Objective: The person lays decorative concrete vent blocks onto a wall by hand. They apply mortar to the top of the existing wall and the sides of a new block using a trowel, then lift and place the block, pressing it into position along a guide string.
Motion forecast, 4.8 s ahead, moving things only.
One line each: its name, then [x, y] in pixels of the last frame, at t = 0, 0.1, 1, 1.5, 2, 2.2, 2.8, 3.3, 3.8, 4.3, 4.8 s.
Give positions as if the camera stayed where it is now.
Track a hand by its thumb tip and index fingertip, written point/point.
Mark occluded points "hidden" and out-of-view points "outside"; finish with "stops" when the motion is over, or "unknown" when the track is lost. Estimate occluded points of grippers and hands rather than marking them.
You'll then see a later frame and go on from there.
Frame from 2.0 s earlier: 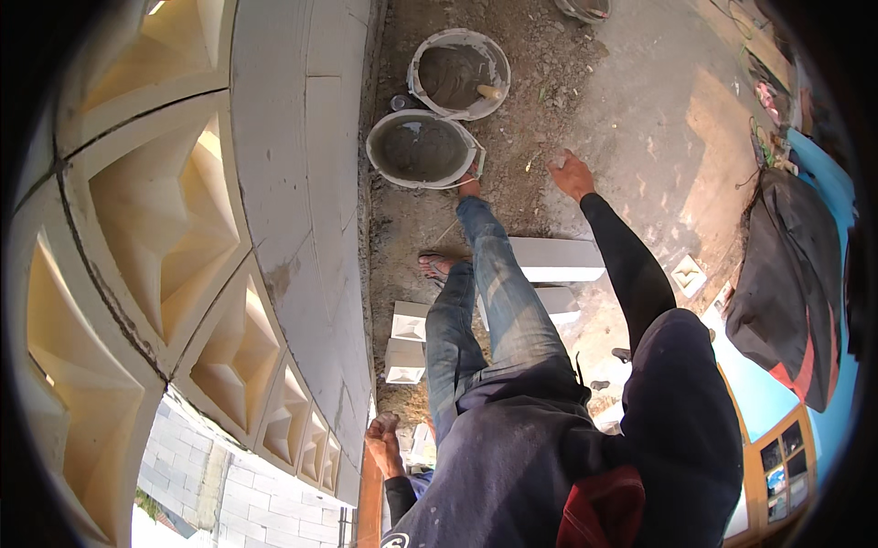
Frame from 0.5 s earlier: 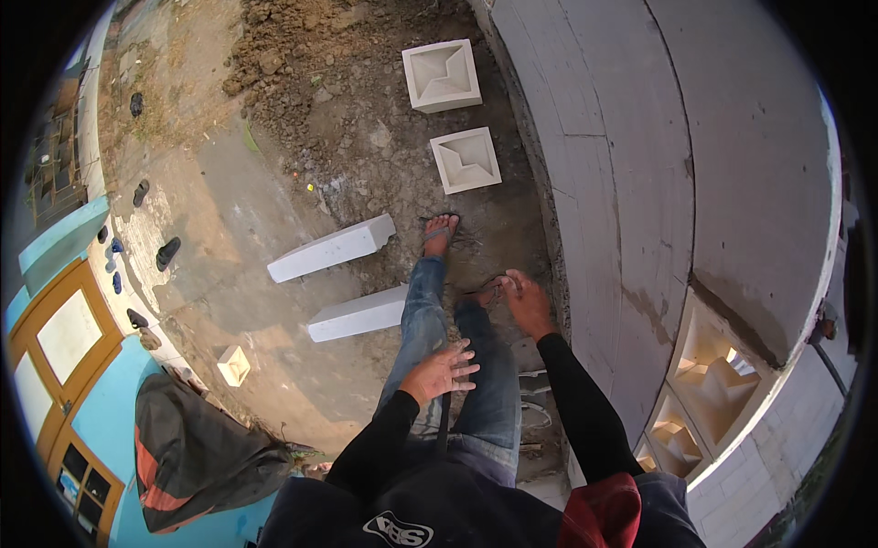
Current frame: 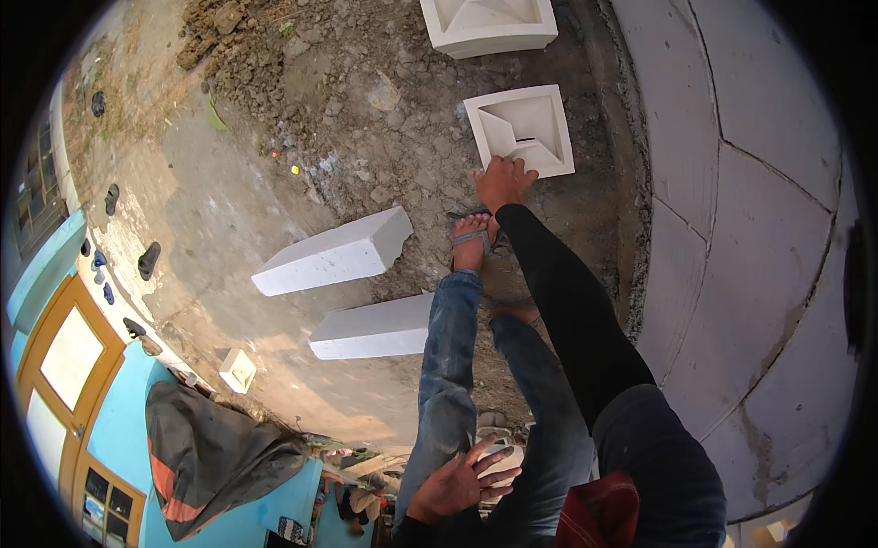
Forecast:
cream decorative concrete vent block: [520, 133] [523, 131] outside outside outside outside outside hidden hidden outside outside
left hand: [456, 454]/[496, 438] [457, 453]/[497, 437] outside outside unknown
right hand: [478, 171]/[495, 169] [482, 171]/[498, 167] outside [671, 539]/[606, 453] outside outside outside unknown

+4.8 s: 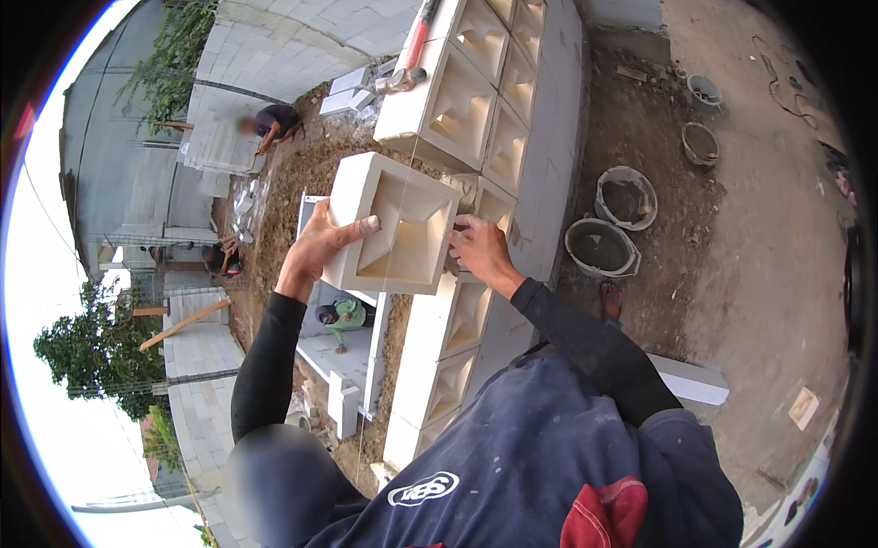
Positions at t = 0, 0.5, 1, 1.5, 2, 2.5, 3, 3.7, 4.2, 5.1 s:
cream decorative concrete vent block: [392, 226] [391, 226] [388, 225] [329, 238] [234, 329] [470, 395] [659, 321] [715, 305] [678, 292] [611, 275]
left hand: [375, 224]/[345, 201] [371, 223]/[347, 201] [370, 221]/[343, 197] [312, 266]/[289, 209] [228, 420]/[166, 285] [416, 487]/[389, 326] [622, 383]/[640, 274] [641, 309]/[617, 317] [665, 305]/[650, 294] [509, 357]/[504, 255]
right hand: [450, 235]/[456, 223] [448, 234]/[450, 223] [452, 228]/[451, 221] [459, 225]/[458, 208] [301, 370]/[251, 236] [567, 455]/[496, 301] [694, 318]/[672, 290] [708, 330]/[732, 323] [663, 356]/[692, 331] [667, 273]/[640, 210]

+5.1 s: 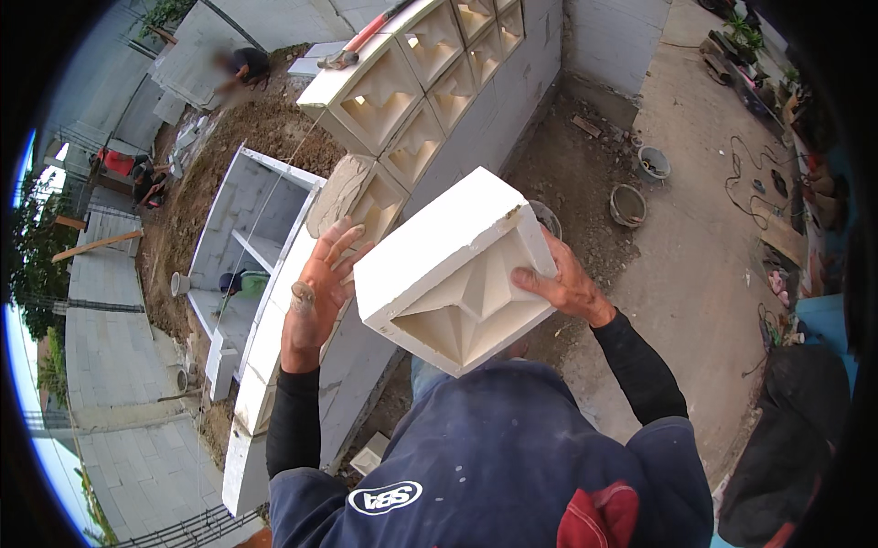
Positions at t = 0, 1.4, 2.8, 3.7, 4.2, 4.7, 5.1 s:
cream decorative concrete vent block: [457, 271] [425, 329] [416, 344] [419, 338] [421, 339] [420, 343] [421, 346]
left hand: [318, 300]/[361, 228] [417, 349]/[390, 306] [415, 362]/[382, 330] [418, 357]/[387, 324] [420, 358]/[389, 323] [420, 361]/[387, 327] [422, 365]/[390, 331]
right hand: [512, 280]/[507, 222] [595, 372]/[593, 371] [567, 397]/[562, 399] stops

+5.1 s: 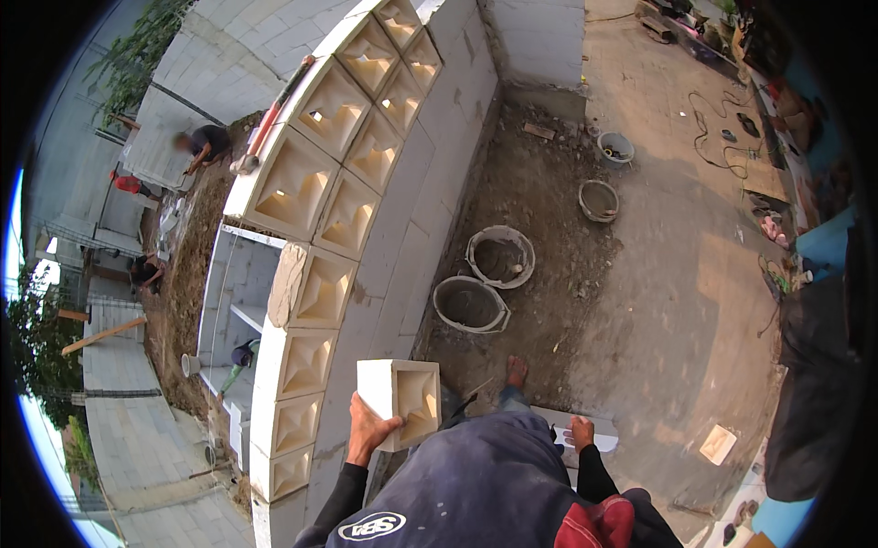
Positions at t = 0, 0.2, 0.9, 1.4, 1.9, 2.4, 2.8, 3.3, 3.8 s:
cream decorative concrete vent block: [398, 403] [401, 404] [399, 437] [393, 451] [385, 438] [413, 417] [425, 408] [436, 388] [438, 377]
left hand: [401, 421]/[367, 393] [402, 423]/[368, 395] [403, 453]/[368, 438] [397, 469]/[365, 453] [385, 452]/[355, 430] [417, 435]/[387, 406] [431, 425]/[404, 398] [441, 401]/[420, 382] [445, 394]/[420, 374]
right hand: [572, 415]/[570, 417] [581, 407]/[579, 408] [582, 385]/[582, 385] [574, 408]/[576, 406] [550, 437]/[554, 435] [503, 457]/[526, 443] [502, 463]/[529, 436] [513, 471]/[539, 441] [514, 469]/[540, 439]

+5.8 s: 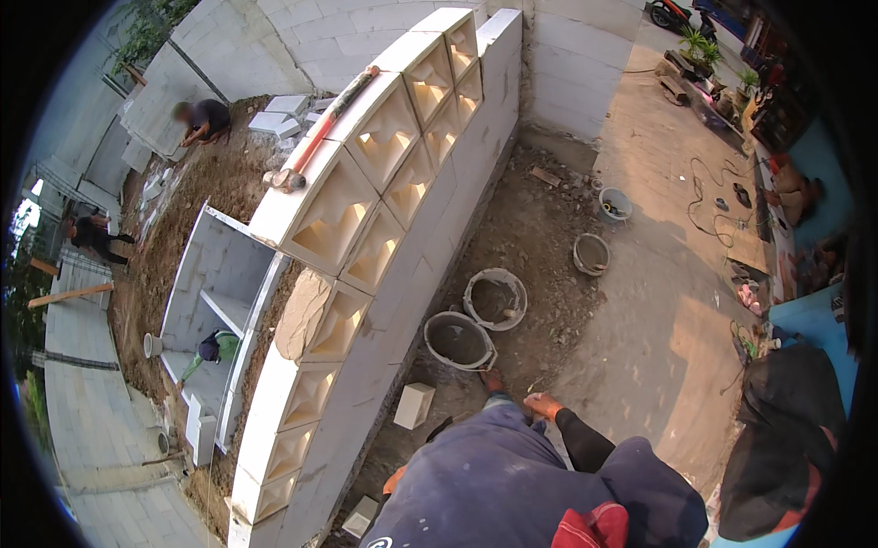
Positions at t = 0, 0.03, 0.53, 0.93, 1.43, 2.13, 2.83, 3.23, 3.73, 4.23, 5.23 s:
red-handled hammer: [318, 136] [318, 136] [318, 136] [318, 136] [322, 139] [398, 169] [314, 491] [246, 532] stops
left hand: [413, 472]/[415, 464] [415, 472]/[416, 463] [410, 454]/[416, 448] [394, 437]/[404, 433] [372, 452]/[379, 443] [498, 518]/[504, 518] [425, 518]/[425, 515] [479, 542]/[485, 539] outside outside [395, 522]/[394, 527]
right hand: [521, 399]/[523, 400] [525, 401]/[527, 402] [525, 351]/[529, 344] [415, 188]/[404, 169] [334, 133]/[315, 129] [409, 181]/[391, 169] [331, 483]/[327, 468] [256, 522]/[251, 514] [256, 519]/[251, 514] [251, 515]/[248, 511] [510, 382]/[516, 382]

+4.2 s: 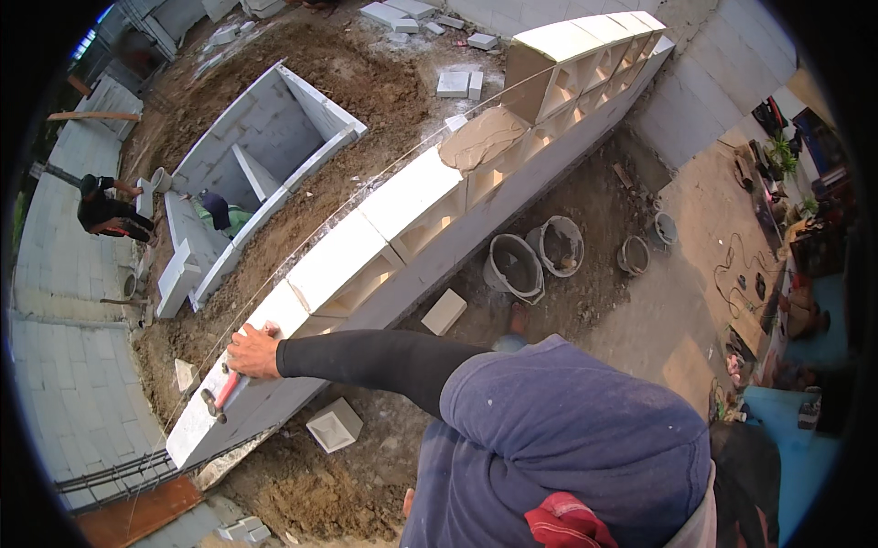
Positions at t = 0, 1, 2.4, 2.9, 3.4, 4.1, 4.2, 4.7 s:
wooden-handled trowel: [566, 257] [566, 257] [576, 266] [463, 208] [483, 187] [519, 144] [520, 144] [538, 134]
left hand: [406, 482]/[409, 483] [416, 423]/[402, 433] [401, 387]/[398, 392] [399, 404]/[400, 410] [392, 409]/[394, 413] [388, 411]/[391, 415] [389, 412]/[392, 416] [381, 403]/[386, 412]
right hand: [243, 370]/[240, 364] [562, 316]/[564, 321] [575, 292]/[562, 298] [474, 212]/[465, 229] [490, 189]/[487, 203] [524, 145]/[520, 160] [525, 144]/[522, 158] [541, 150]/[544, 165]

